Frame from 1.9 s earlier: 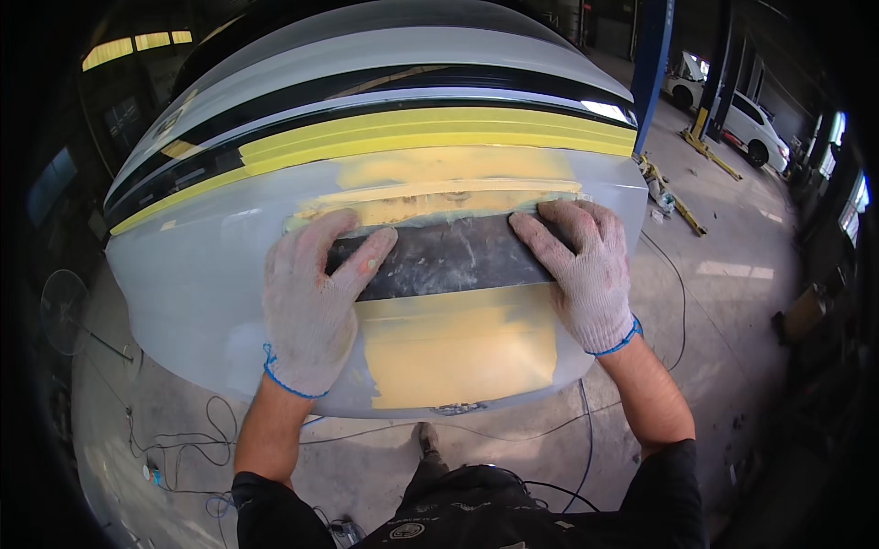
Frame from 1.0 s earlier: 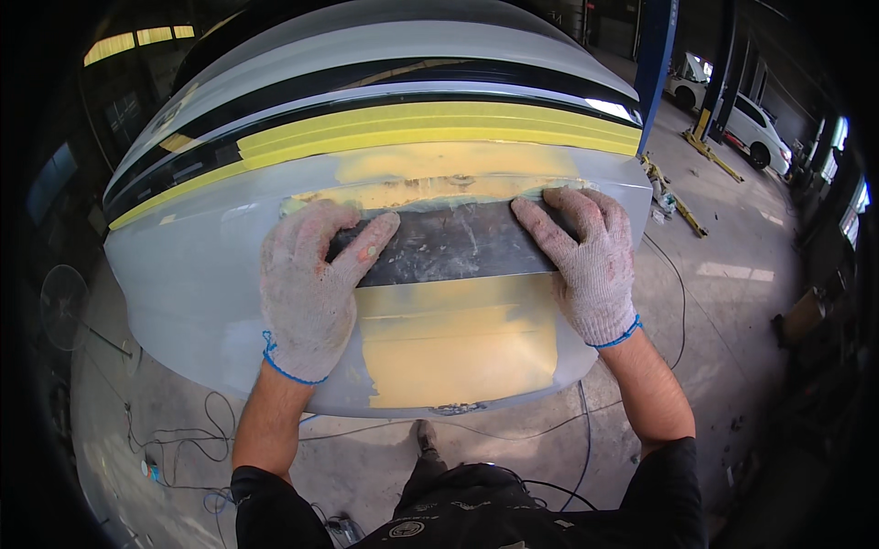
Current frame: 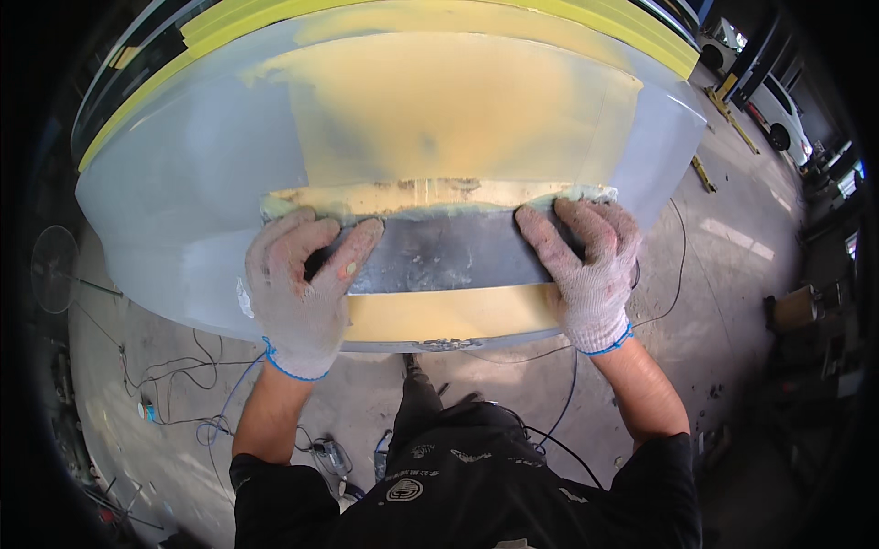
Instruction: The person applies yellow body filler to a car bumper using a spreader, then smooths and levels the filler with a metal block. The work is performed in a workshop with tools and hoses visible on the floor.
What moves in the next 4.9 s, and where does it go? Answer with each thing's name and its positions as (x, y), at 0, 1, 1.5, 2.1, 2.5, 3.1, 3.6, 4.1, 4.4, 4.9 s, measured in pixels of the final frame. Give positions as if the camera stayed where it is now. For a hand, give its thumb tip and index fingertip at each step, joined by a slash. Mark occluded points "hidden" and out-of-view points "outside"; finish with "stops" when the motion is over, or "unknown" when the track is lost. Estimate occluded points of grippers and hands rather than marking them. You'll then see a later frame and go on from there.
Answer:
wide dark metal filler spreader: (445, 237) (447, 414) (446, 179) (448, 129) (517, 121) (445, 404) (453, 403) (454, 393) (441, 346) (443, 328)
left hand: (360, 250)/(366, 233) (369, 427)/(392, 411) (319, 208)/(351, 172) (305, 156)/(346, 114) (301, 153)/(352, 93) (380, 418)/(393, 405) (393, 413)/(404, 403) (401, 407)/(407, 404) (379, 357)/(401, 356) (388, 332)/(407, 330)
right hand: (546, 257)/(518, 219) (527, 415)/(502, 387) (588, 227)/(557, 163) (590, 181)/(562, 112) (688, 202)/(672, 129) (525, 413)/(500, 390) (532, 423)/(511, 400) (531, 410)/(505, 384) (524, 362)/(483, 344) (521, 342)/(481, 326)

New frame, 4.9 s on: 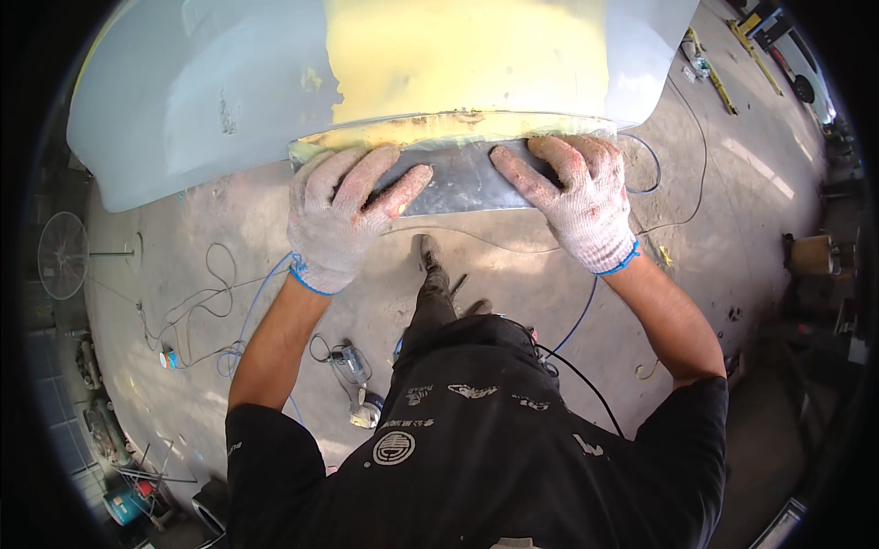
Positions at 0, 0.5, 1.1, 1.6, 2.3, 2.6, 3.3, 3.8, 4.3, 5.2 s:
wide dark metal filler spreader: (455, 165) (456, 191) (455, 177) (453, 162) (455, 169) (455, 199) (455, 190) (453, 172) (447, 178) (444, 165)
left hand: (395, 177)/(415, 164) (417, 199)/(406, 178) (392, 198)/(402, 177) (383, 186)/(417, 164) (390, 189)/(414, 170) (396, 215)/(420, 201) (396, 203)/(409, 187) (386, 188)/(402, 172) (371, 199)/(383, 187) (378, 181)/(386, 167)
right hand: (542, 186)/(496, 158) (537, 208)/(495, 183) (546, 200)/(499, 164) (549, 184)/(500, 150) (539, 189)/(496, 158) (537, 216)/(498, 184) (536, 210)/(496, 177) (551, 197)/(503, 158) (546, 201)/(501, 164) (543, 184)/(497, 154)

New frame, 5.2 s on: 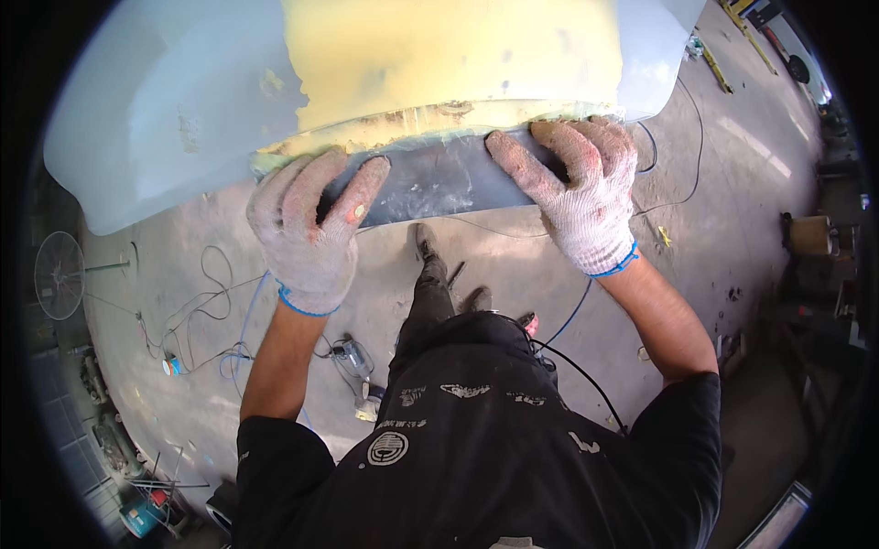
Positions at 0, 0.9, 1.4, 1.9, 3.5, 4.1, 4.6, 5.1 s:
wide dark metal filler spreader: (435, 161) (446, 165) (448, 167) (452, 197) (453, 243) (454, 257) (450, 256) (575, 301)
left hand: (367, 180)/(374, 167) (365, 189)/(385, 168) (382, 188)/(384, 163) (362, 218)/(387, 198) (393, 262)/(408, 244) (393, 271)/(408, 260) (384, 252)/(402, 240) (454, 316)/(484, 287)
right hand: (540, 175)/(491, 146) (549, 190)/(508, 148) (546, 188)/(506, 149) (556, 218)/(515, 178) (531, 259)/(499, 225) (525, 276)/(508, 254) (509, 297)/(503, 283) (531, 321)/(542, 316)

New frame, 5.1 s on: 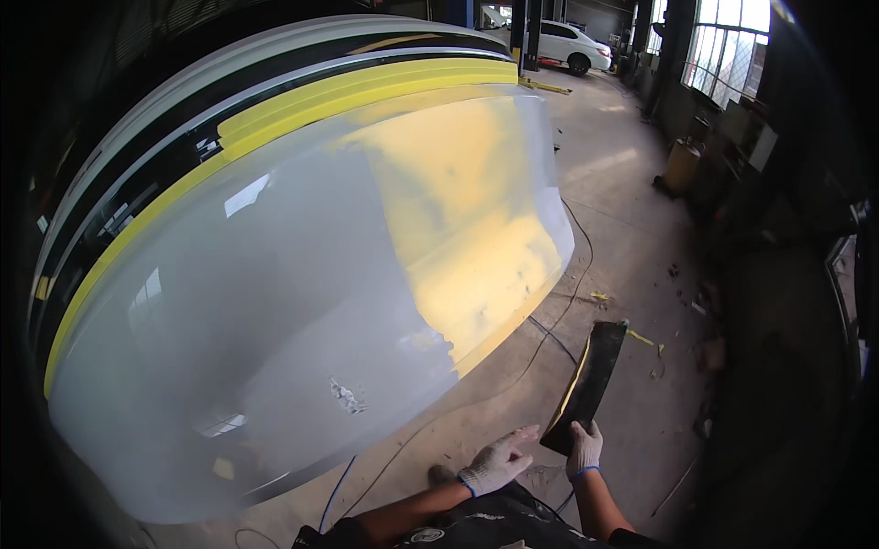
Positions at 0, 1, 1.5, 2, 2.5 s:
wide dark metal filler spreader: (588, 388) (570, 376) (576, 382) (571, 400) (578, 396)
left hand: (528, 461)/(531, 429) (538, 412)/(545, 376) (546, 444)/(549, 426) (537, 503)/(549, 460) (519, 503)/(535, 474)
right hand: (572, 425)/(576, 416) (553, 413)/(553, 403) (558, 418)/(559, 409) (550, 425)/(554, 416) (556, 427)/(561, 419)

